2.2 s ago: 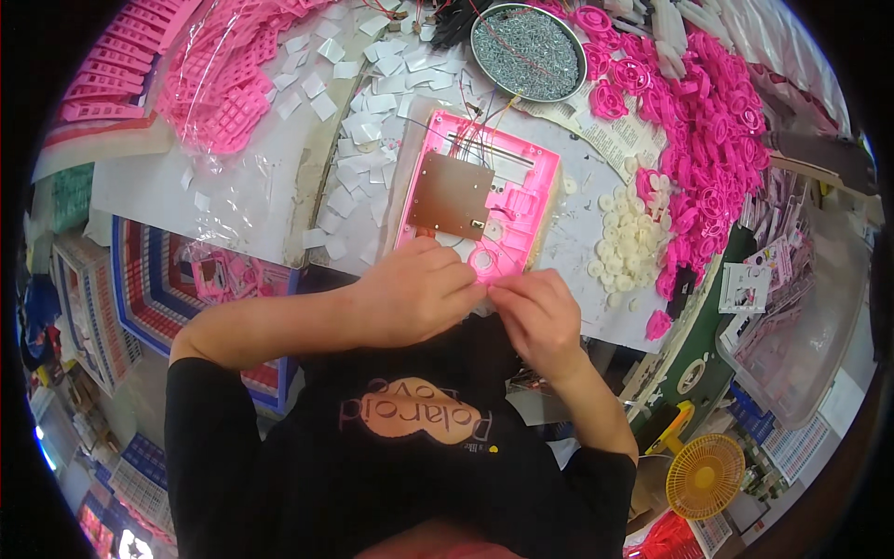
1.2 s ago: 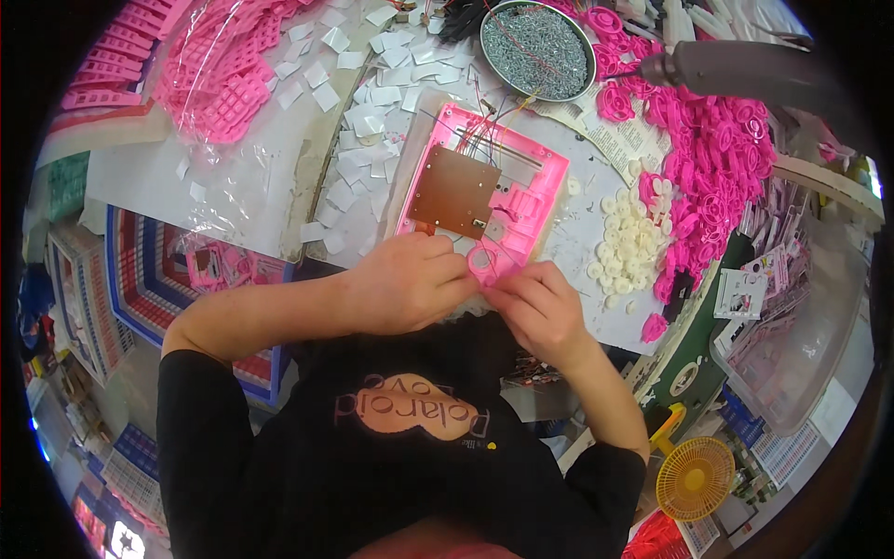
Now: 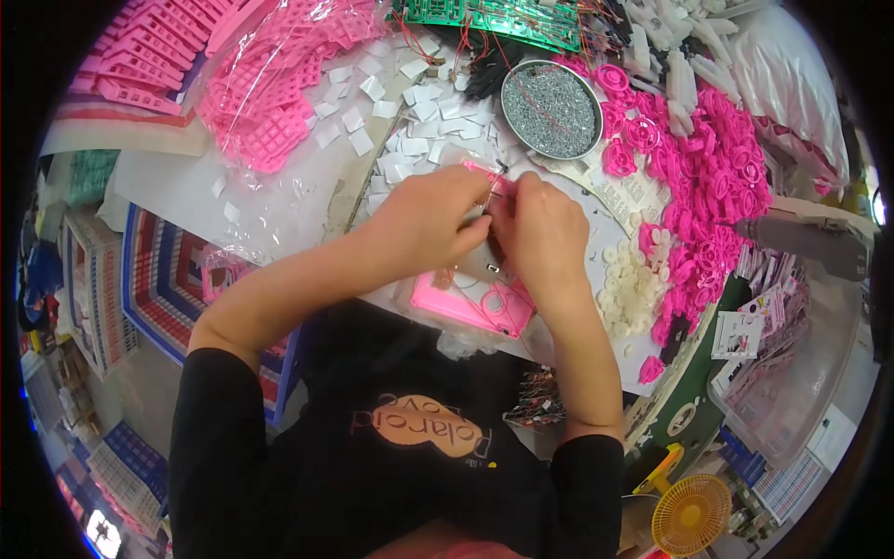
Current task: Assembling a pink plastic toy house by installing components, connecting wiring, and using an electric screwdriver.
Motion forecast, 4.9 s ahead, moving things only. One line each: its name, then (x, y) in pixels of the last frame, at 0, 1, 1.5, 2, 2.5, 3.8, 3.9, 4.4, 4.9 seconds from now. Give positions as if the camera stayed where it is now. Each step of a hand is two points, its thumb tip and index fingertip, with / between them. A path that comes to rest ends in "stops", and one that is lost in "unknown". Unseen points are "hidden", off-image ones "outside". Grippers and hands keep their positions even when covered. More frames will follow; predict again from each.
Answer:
thin red and black wires: (487, 200) (509, 206) (530, 211) (523, 211) (514, 239) (507, 229) (507, 227) (501, 246) hidden
left hand: (485, 220)/(480, 200) (510, 193)/(509, 187) (512, 229)/(520, 223) (507, 218)/(505, 210) (503, 223)/(501, 218) (505, 218)/(501, 214) (504, 218)/(500, 214) (504, 226)/(499, 219) (509, 238)/(507, 230)
right hand: (502, 202)/(522, 205) (497, 238)/(503, 227) (537, 239)/(542, 218) (532, 218)/(537, 211) (511, 272)/(521, 255) (514, 241)/(531, 237) (522, 238)/(535, 236) (513, 263)/(522, 263) (519, 267)/(525, 257)

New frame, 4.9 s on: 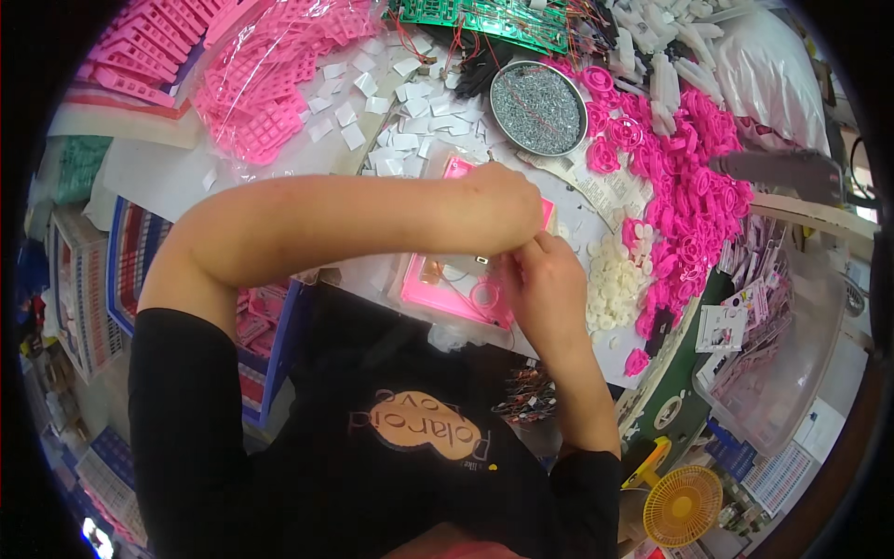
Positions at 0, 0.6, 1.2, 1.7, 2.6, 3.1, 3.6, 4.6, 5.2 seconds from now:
thin red and black wires: hidden hidden hidden hidden (498, 205) (496, 226) (500, 214) (489, 210) (484, 215)
left hand: (496, 233)/(495, 226) (489, 206)/(487, 202) (495, 204)/(499, 202) (513, 159)/(510, 144) (492, 221)/(506, 194) (483, 232)/(488, 221) (485, 223)/(480, 216) (473, 211)/(473, 205) (465, 221)/(467, 217)
right hand: (507, 260)/(513, 251) (507, 236)/(512, 227) (515, 259)/(507, 239) (506, 253)/(504, 225) (508, 218)/(511, 211) (503, 254)/(506, 202) (609, 64)/(633, 51) (493, 274)/(511, 220) (507, 251)/(516, 216)

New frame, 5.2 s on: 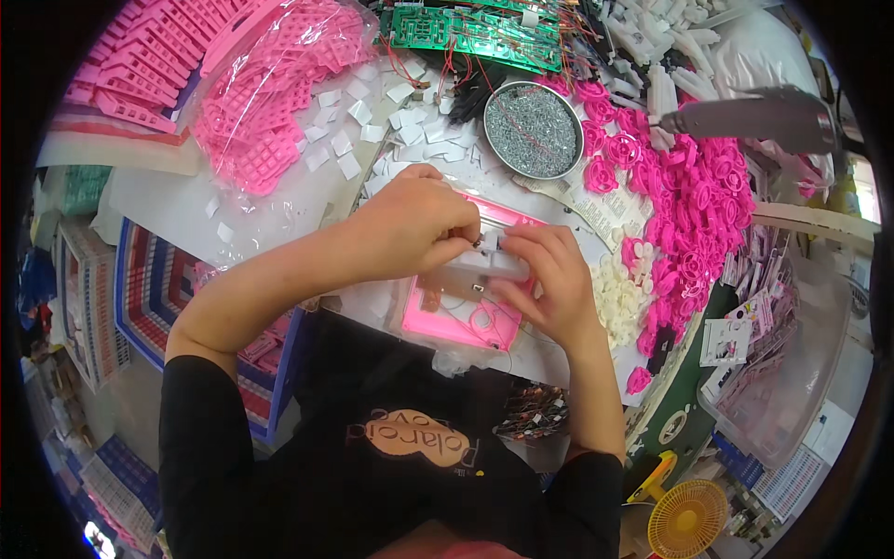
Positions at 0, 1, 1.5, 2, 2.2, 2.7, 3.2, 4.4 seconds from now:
translucent white plastic component: (486, 261) (468, 269) (463, 263) (472, 261) (473, 263) (463, 269) (457, 280) (470, 270)
left hand: (459, 248)/(461, 244) (451, 266)/(450, 244) (469, 238)/(458, 230) (470, 240)/(456, 231) (464, 246)/(452, 238) (465, 247)/(452, 238) (465, 258)/(446, 250) (466, 246)/(454, 237)
right hand: (502, 277)/(509, 242) (495, 280)/(487, 248) (492, 275)/(490, 242) (491, 273)/(493, 240) (491, 275)/(494, 240) (491, 280)/(487, 255) (493, 291)/(485, 259) (508, 291)/(501, 249)

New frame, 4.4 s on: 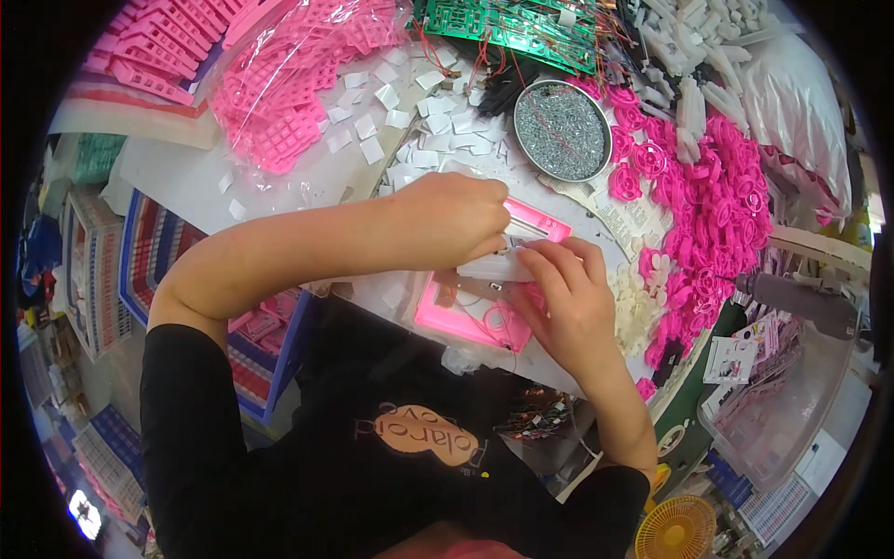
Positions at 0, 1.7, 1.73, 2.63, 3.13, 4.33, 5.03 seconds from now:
translucent white plastic component: (494, 267) (479, 254) (478, 254) (468, 260) (469, 268) (487, 266) (484, 265)
thin red and black wires: (510, 246) (481, 232) (482, 233) (487, 236) (493, 238) (497, 243) (493, 246)
left hand: (492, 242)/(480, 232) (474, 239)/(476, 231) (475, 240)/(477, 231) (482, 241)/(473, 233) stops
right hand: (530, 292)/(529, 249) (499, 280)/(511, 245) (500, 281)/(510, 247) (500, 280)/(503, 250) (500, 289)/(503, 253) (499, 287)/(505, 244) (497, 284)/(502, 253)

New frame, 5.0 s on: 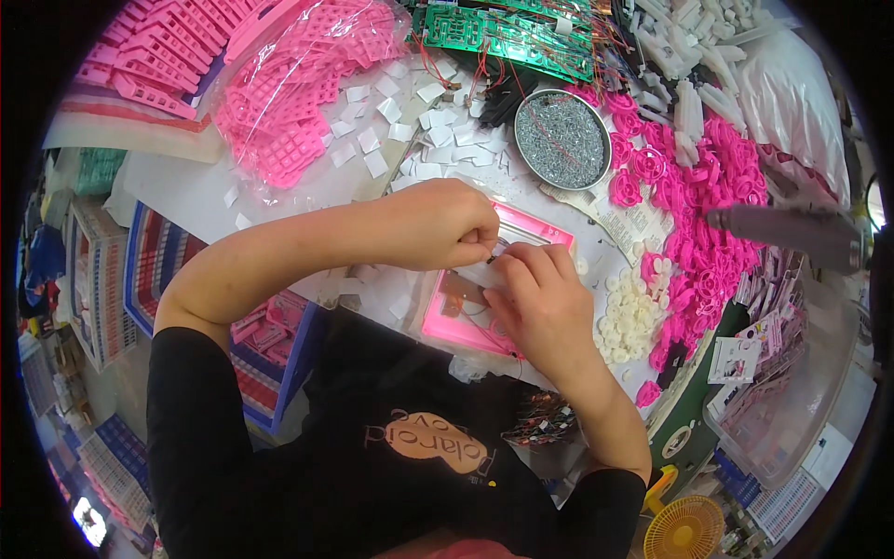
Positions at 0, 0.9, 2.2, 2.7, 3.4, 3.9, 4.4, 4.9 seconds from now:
gray electric screwdriver: (789, 231) (789, 231) (789, 231) (773, 229) (691, 375) (677, 350) (647, 337) (620, 351)
translucent white plastic component: (485, 275) (475, 281) (500, 281) (498, 279) (526, 284) (509, 282) stops
thin red and black wires: (493, 256) (505, 255) (506, 253) (487, 232) stops
left hand: (482, 256)/(475, 245) (486, 262)/(472, 252) (499, 246)/(487, 236) (556, 153)/(551, 149) (509, 297)/(513, 287) (485, 289)/(494, 255) (478, 297)/(489, 260) (484, 290)/(490, 264)
right hand: (498, 294)/(501, 263) (511, 308)/(507, 282) (616, 320)/(638, 295) (742, 215)/(757, 167) (642, 413)/(667, 319) (615, 358)/(645, 274) (552, 326)/(575, 262) (507, 317)/(530, 269)

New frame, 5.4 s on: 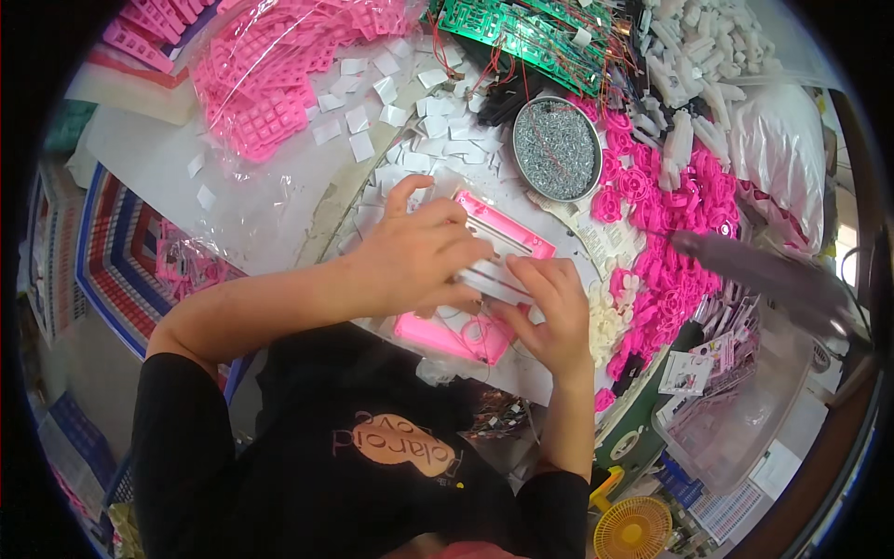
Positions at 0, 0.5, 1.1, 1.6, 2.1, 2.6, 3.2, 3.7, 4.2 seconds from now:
gray electric screwdriver: (765, 275) (765, 275) (765, 275) (765, 275) (765, 275) (784, 289) (754, 277) (734, 288) (750, 417)
translucent white plastic component: (496, 277) (507, 232) stops
left hand: (463, 299)/(475, 250) (456, 288)/(483, 217) (450, 282)/(483, 232) (451, 277)/(489, 225) (457, 261)/(490, 230) (540, 166)/(538, 155) (585, 152)/(583, 142) (596, 155)/(591, 146) (515, 289)/(527, 284)
right hand: (499, 303)/(517, 245) (534, 233)/(533, 236) (527, 272)/(530, 226) (514, 265)/(532, 224) (513, 268)/(535, 228) (783, 279)/(804, 294) (703, 223)/(722, 203) (682, 236)/(699, 220) (689, 410)/(704, 356)

